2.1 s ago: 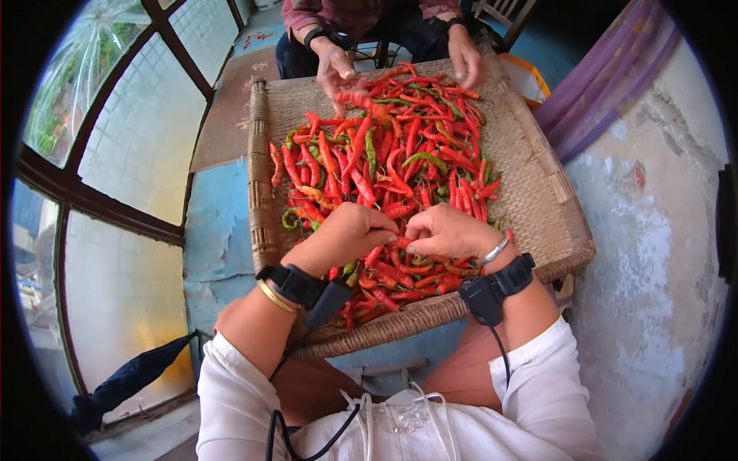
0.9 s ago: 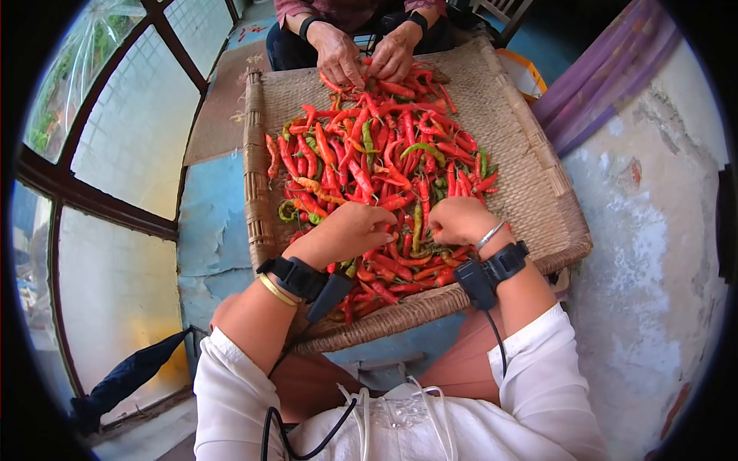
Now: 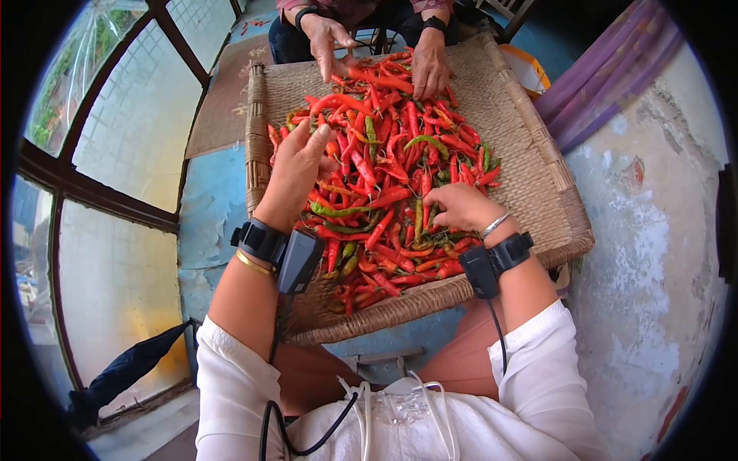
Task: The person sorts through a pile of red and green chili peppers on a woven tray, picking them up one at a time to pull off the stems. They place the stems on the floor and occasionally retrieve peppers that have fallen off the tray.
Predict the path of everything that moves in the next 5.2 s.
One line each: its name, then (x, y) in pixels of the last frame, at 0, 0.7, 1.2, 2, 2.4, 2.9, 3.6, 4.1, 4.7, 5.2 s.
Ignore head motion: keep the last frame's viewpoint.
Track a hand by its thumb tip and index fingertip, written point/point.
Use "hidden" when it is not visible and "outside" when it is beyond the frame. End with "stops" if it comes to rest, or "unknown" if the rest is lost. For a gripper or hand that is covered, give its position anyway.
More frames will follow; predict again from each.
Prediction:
red chili pepper with green cap: hidden (409, 211) (428, 197) (376, 161) hidden hidden hidden hidden hidden hidden
olive green chili pepper: (419, 220) (419, 220) (419, 220) (419, 220) hidden hidden (409, 198) (368, 132) hidden hidden
left hand: (331, 128)/(337, 125) (399, 222)/(405, 197) (381, 206)/(375, 214) (382, 182)/(378, 199) (363, 200)/(362, 187) (348, 224)/(352, 206) (400, 225)/(397, 211) (370, 161)/(374, 168) (374, 214)/(374, 196) (393, 218)/(385, 217)
right hand: (439, 217)/(431, 202) (416, 227)/(410, 218) (430, 185)/(425, 184) (413, 183)/(412, 187) (421, 224)/(420, 213) (432, 229)/(421, 226) (414, 188)/(412, 193) (416, 175)/(409, 178) (407, 226)/(403, 214) (418, 178)/(408, 181)

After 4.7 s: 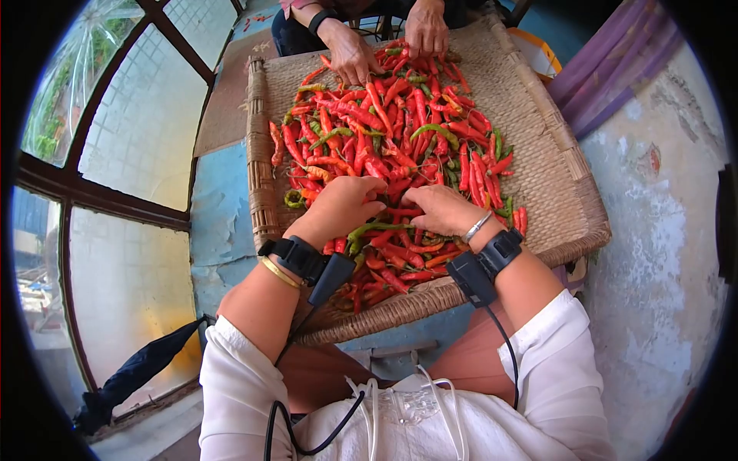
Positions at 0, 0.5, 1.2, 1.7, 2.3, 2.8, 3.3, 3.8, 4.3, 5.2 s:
tapered red chili pepper: (399, 191) (404, 190) (365, 151) stops
red chili pepper: hidden hidden hidden (399, 200) (401, 161) (405, 162) hidden hidden hidden hidden
slender red chili pepper: hidden hidden hidden hidden hidden (342, 226) (316, 68) hidden hidden hidden
large red chili pepper: hidden hidden hidden hidden hidden hidden hidden (425, 174) (413, 153) hidden
left hand: (379, 208)/(380, 188) (398, 212)/(390, 211) (373, 199)/(373, 163) (385, 208)/(392, 192) (407, 209)/(409, 210) (375, 194)/(378, 207) (301, 105)/(306, 103) (403, 203)/(411, 170) (401, 198)/(397, 210) (381, 199)/(378, 182)
right hand: (415, 219)/(411, 206) (422, 169)/(412, 173) (419, 197)/(409, 176) (404, 211)/(400, 198) (402, 183)/(401, 190) (448, 179)/(449, 177) (448, 209)/(436, 200) (438, 186)/(437, 178) (440, 165)/(438, 169) (448, 217)/(447, 206)

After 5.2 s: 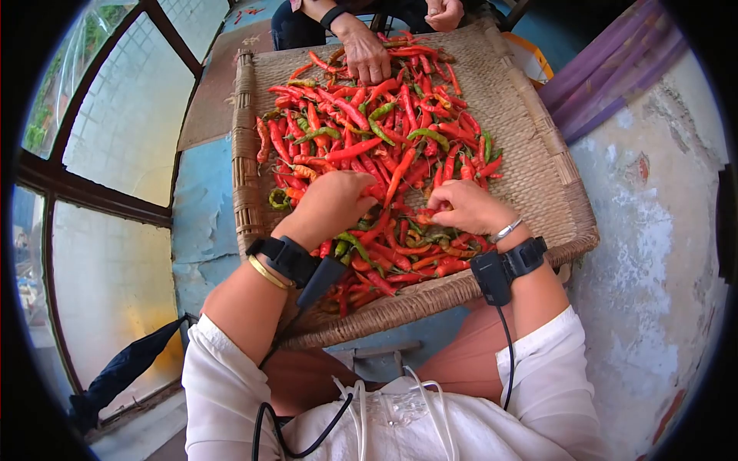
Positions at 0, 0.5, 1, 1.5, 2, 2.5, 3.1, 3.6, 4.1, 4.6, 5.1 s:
red chili pepper: hidden (390, 187) (346, 148) hidden hidden hidden hidden hidden hidden hidden hidden
long orange-red chili pepper: hidden hidden hidden (402, 165) (395, 182) (401, 137) (410, 110) (410, 110) (410, 110) hidden hidden
red chili pepper: hidden hidden hidden hidden hidden hidden hidden (408, 196) (424, 89) hidden hidden
left hand: (369, 200)/(367, 182) (394, 196)/(387, 177) (362, 148)/(366, 158) (316, 129)/(327, 131) (351, 144)/(360, 147) (387, 176)/(389, 171) (386, 205)/(387, 200) (394, 200)/(396, 187) (393, 217)/(390, 212) (389, 218)/(389, 209) (392, 200)/(391, 180)
right hand: (437, 219)/(436, 208) (404, 191)/(392, 186) (405, 192)/(404, 182) (410, 205)/(411, 217) (410, 183)/(399, 168) (395, 151)/(396, 153) (434, 153)/(431, 144) (411, 179)/(418, 179) (452, 104)/(444, 105) (422, 186)/(416, 178) (412, 177)/(411, 177)

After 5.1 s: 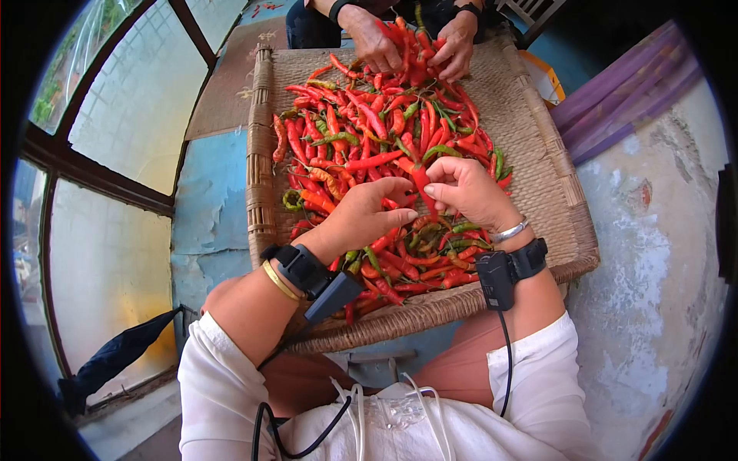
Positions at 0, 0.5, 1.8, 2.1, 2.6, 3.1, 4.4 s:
curved light green chili pepper: hidden hidden (425, 128) (410, 103) stops
red chili pepper: hidden hidden (416, 222) (408, 184) (476, 85) hidden hidden
left hand: (410, 211)/(409, 191) (405, 221)/(403, 221) (391, 236)/(390, 225) (396, 199)/(393, 198) (363, 156)/(364, 148) (286, 136)/(295, 135) (218, 186)/(218, 184)
right hand: (430, 191)/(429, 190) (442, 173)/(442, 177) (465, 133)/(452, 124) (425, 176)/(418, 174) (501, 121)/(490, 114) (407, 211)/(412, 194) (430, 216)/(426, 205)

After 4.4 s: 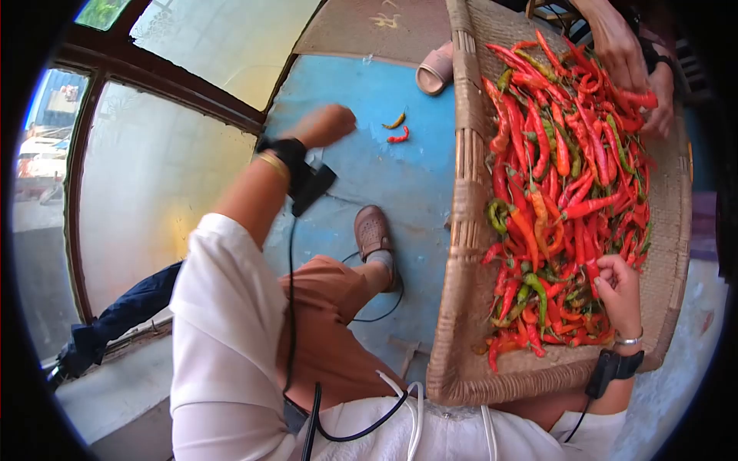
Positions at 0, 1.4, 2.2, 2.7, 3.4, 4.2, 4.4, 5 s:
long thin red chili pepper: (593, 267) (623, 254) (632, 223) (623, 223) (669, 152) hidden hidden hidden
small curled red chili pepper: (399, 137) (399, 137) (399, 137) (403, 147) (365, 117) (567, 399) (577, 378) hidden
right hand: (599, 282)/(601, 269) (616, 269)/(614, 266) (638, 236)/(630, 223) (629, 235)/(622, 223) (688, 180)/(679, 161) (557, 404)/(553, 400) (568, 388)/(567, 387) (666, 245)/(667, 213)

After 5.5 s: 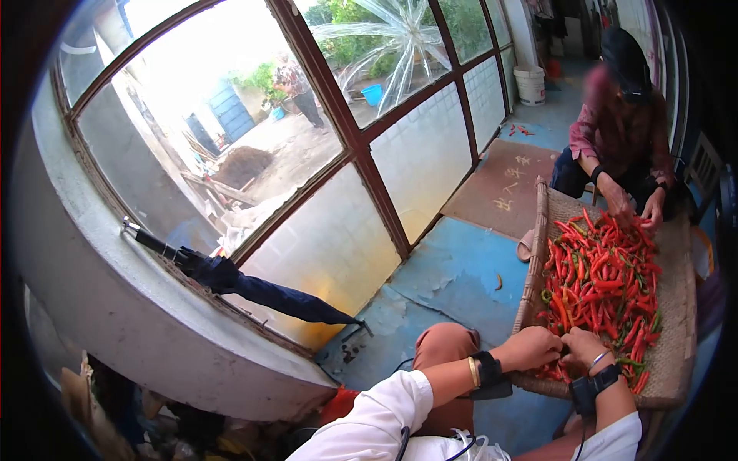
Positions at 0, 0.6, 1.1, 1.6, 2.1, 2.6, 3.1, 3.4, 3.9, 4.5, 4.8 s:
slender green chili pepper: hidden hidden (591, 334) (595, 313) (604, 329) hidden hidden hidden hidden hidden hidden
left hand: (554, 355)/(555, 350) (588, 336)/(597, 321) (587, 330)/(584, 329) (580, 308)/(580, 309) (585, 328)/(584, 330) (579, 317)/(576, 322) (583, 314)/(581, 319) (613, 310)/(612, 315) (598, 317)/(598, 319) (593, 306)/(591, 314) (591, 305)/(591, 309)
right hand: (565, 361)/(562, 346) (596, 350)/(593, 347) (595, 344)/(595, 335) (626, 322)/(623, 323) (595, 330)/(594, 329) (597, 328)/(599, 317) (587, 356)/(584, 344) (588, 360)/(586, 353) (592, 341)/(593, 337) (587, 356)/(594, 353) (625, 315)/(627, 319)

